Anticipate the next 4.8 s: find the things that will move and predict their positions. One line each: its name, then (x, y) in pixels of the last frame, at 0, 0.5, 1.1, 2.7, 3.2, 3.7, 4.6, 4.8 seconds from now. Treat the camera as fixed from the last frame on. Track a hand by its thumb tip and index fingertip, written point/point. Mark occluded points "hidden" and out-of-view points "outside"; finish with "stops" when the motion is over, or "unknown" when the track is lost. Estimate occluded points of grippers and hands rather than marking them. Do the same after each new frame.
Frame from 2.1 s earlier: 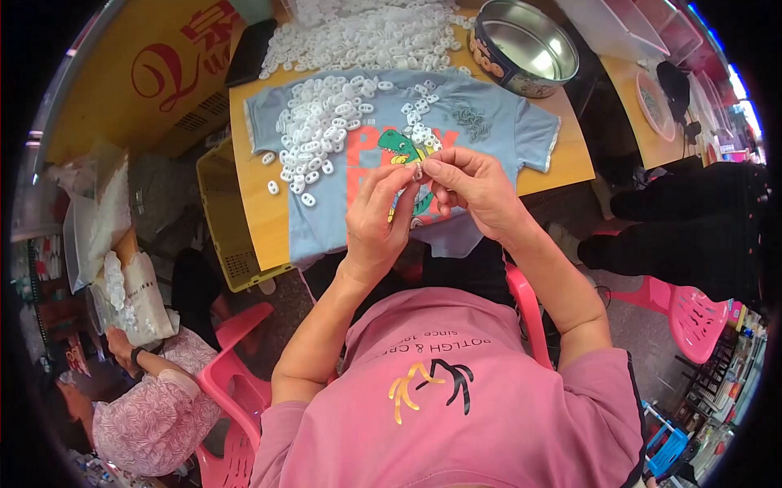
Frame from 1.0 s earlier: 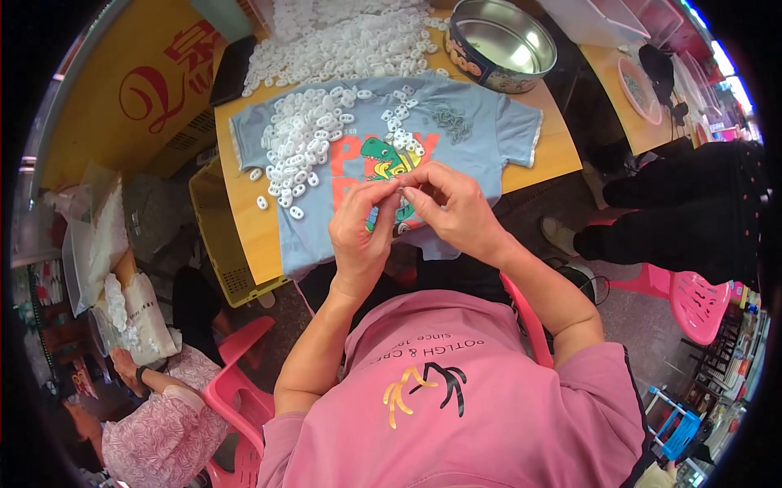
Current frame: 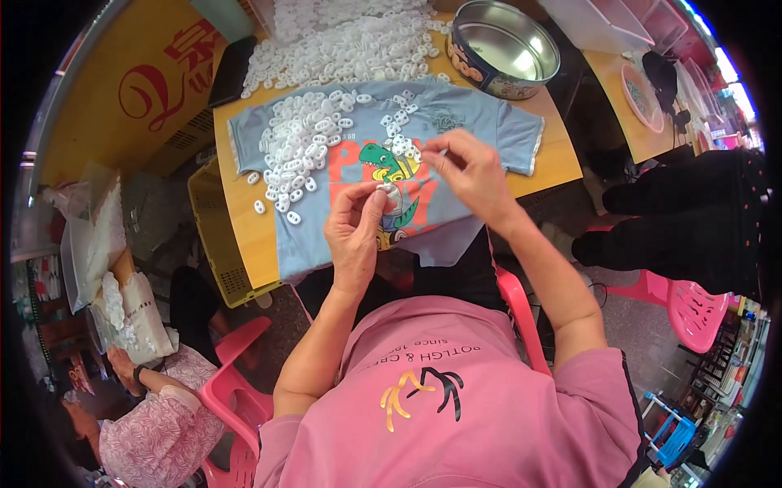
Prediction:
tiny metal spring: hidden hidden hidden (450, 97) (410, 153) (403, 174) stops
left hand: (382, 195)/(381, 186) (382, 200)/(383, 190) (384, 198)/(383, 187) (384, 200)/(387, 189) (391, 180)/(393, 173) (397, 184)/(397, 181) (397, 191)/(393, 190) (398, 188)/(393, 190)
right hand: (429, 159)/(428, 152) (460, 108)/(466, 104) (448, 100)/(452, 97) (456, 103)/(456, 97) (425, 151)/(413, 146) (409, 167)/(401, 168) (407, 178)/(404, 178) (409, 173)/(405, 175)

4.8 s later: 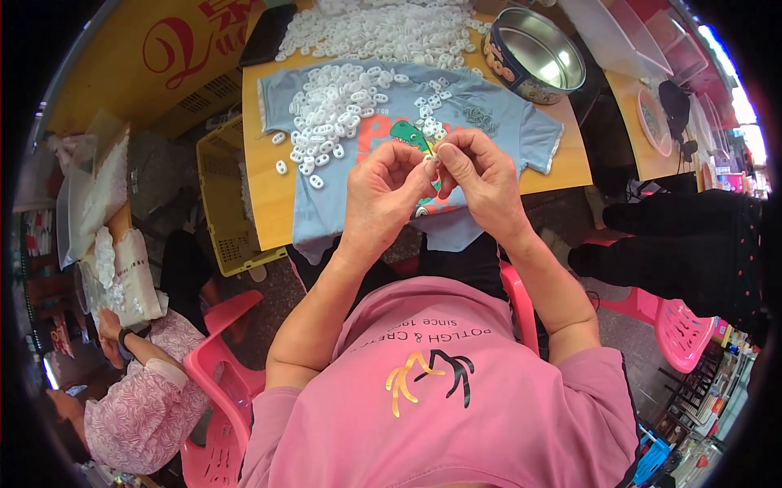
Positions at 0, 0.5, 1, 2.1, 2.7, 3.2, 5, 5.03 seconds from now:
small white plastic cord-lock insert: (429, 157) (429, 158) (428, 159) (414, 150) (417, 162) (406, 157) (322, 214) (314, 215)
tiny metal spring: (435, 151) (434, 152) (433, 153) (421, 148) (421, 162) (410, 153) hidden hidden
left hand: (433, 162)/(426, 164) (431, 163)/(425, 165) (431, 163)/(425, 167) (412, 155)/(411, 154) (416, 167)/(413, 166) (407, 161)/(405, 160) (324, 217)/(327, 216) (312, 218)/(315, 217)
right hand: (444, 150)/(439, 152) (443, 151)/(438, 154) (444, 150)/(438, 154) (439, 150)/(428, 145) (430, 163)/(435, 155) (423, 152)/(425, 151) (345, 194)/(349, 191) (337, 190)/(340, 185)

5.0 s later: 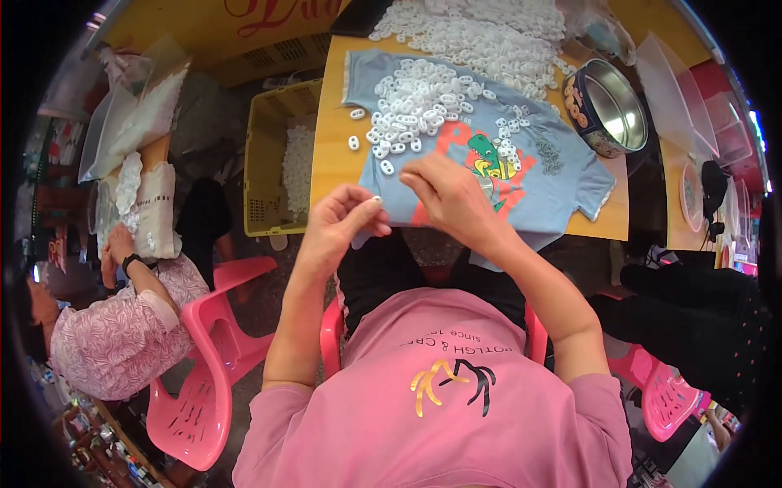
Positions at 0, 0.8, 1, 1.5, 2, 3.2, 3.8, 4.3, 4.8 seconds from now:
small white plastic cord-lock insert: (376, 199) (414, 168) (441, 169) (455, 168) (467, 174) (468, 177) (465, 173) (466, 165) (471, 167)
white oval plastic cord-lock shell: hidden (436, 155) (459, 159) (473, 171) (487, 167) (497, 160) (473, 175) (472, 166) (496, 160)
left hand: (374, 202)/(376, 201) (409, 171)/(410, 170) (434, 170)/(435, 170) (452, 166)/(452, 167) (464, 178)/(464, 174) (467, 180)/(465, 180) (461, 173)/(463, 175) (465, 167)/(467, 169) (471, 172)/(468, 171)
right hand: (408, 181)/(411, 178) (450, 153)/(437, 155) (475, 154)/(459, 155) (488, 173)/(476, 158) (501, 177)/(492, 153) (509, 169)/(498, 151) (483, 178)/(480, 165) (483, 174)/(476, 165) (508, 163)/(498, 147)

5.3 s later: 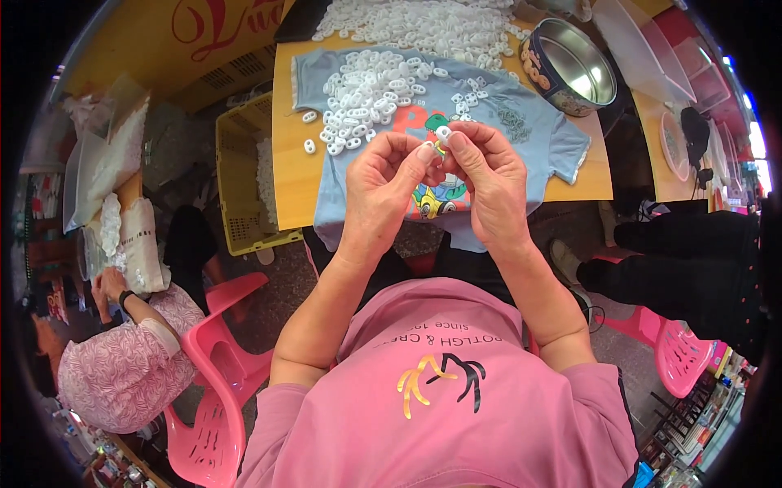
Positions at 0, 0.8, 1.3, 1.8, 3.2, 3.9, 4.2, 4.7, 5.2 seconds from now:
small white plastic cord-lock insert: (429, 145) (423, 146) (422, 144) (424, 147) (427, 147) (427, 146) (419, 149) (418, 154) (414, 157)
white oval plastic cord-lock shell: (444, 134) (433, 140) (455, 130) (433, 140) (445, 140) (434, 140) (426, 144) (426, 142) (419, 149)
left hand: (428, 149)/(428, 151) (426, 151)/(421, 149) (424, 150)/(424, 152) (422, 149)/(423, 151) (424, 152)/(423, 151) (426, 153)/(425, 155) (421, 154)/(420, 156) (407, 158)/(407, 144) (405, 159)/(398, 153)
right hand: (460, 139)/(452, 125) (442, 154)/(444, 137) (465, 143)/(464, 124) (448, 150)/(443, 134) (455, 151)/(448, 128) (444, 153)/(441, 132) (437, 156)/(434, 135) (440, 149)/(428, 130) (430, 158)/(420, 141)

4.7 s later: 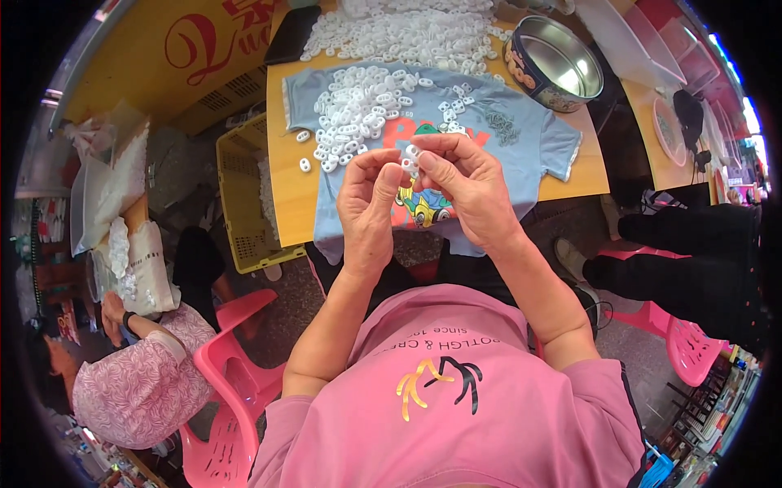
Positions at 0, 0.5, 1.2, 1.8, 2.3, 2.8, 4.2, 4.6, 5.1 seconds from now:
white oval plastic cord-lock shell: (413, 152) (406, 160) (413, 145) (422, 139) (422, 132) (432, 130) (442, 156) (436, 143) (441, 154)
left hand: (396, 170)/(395, 156) (394, 171)/(387, 165) (385, 160)/(390, 159) (387, 154)/(397, 148) (404, 159)/(407, 136) (389, 144)/(399, 125) (436, 160)/(436, 147) (432, 152)/(431, 138) (436, 163)/(435, 148)
right hand: (427, 158)/(415, 141) (417, 168)/(407, 152) (424, 152)/(418, 137) (433, 147)/(423, 131) (436, 139)/(435, 127) (446, 129)/(433, 124) (501, 113)/(501, 106) (510, 95)/(509, 96) (502, 77)/(503, 78)

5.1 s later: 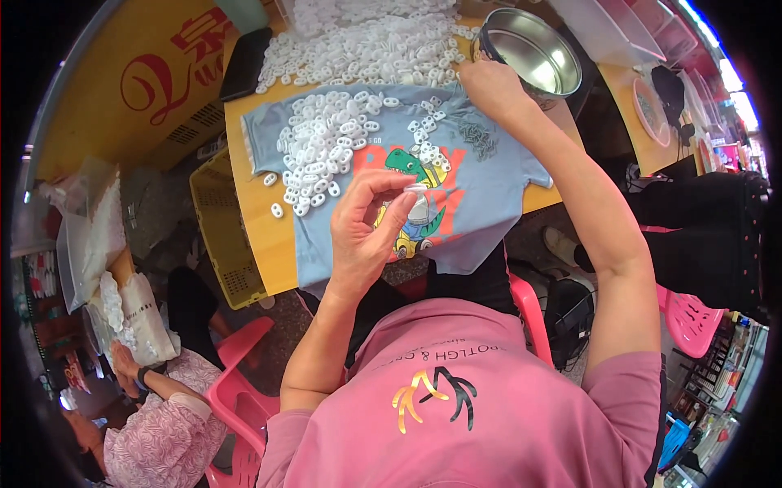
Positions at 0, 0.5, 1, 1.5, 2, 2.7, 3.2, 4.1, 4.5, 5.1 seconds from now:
white oval plastic cord-lock shell: (415, 188) (399, 191) (388, 188) (394, 193) (404, 200) (429, 220) (426, 209) stops
thin wooden toothpick: hidden hidden hidden hidden hidden (505, 161) (473, 212) (477, 210) (473, 213) (468, 217)
left hand: (411, 198)/(408, 182) (395, 200)/(393, 185) (386, 196)/(385, 182) (391, 201)/(390, 183) (404, 212)/(396, 192) (427, 232)/(420, 208) (425, 221)/(414, 200) (425, 226)/(413, 205) (422, 225)/(412, 201) (419, 223)/(408, 203)
right hand: (472, 80)/(473, 80) (474, 72)/(478, 70) (511, 122)/(517, 120) (504, 128)/(511, 123) (520, 122)/(515, 113) (534, 147)/(528, 137) (510, 215)/(508, 200) (517, 211)/(519, 197) unknown

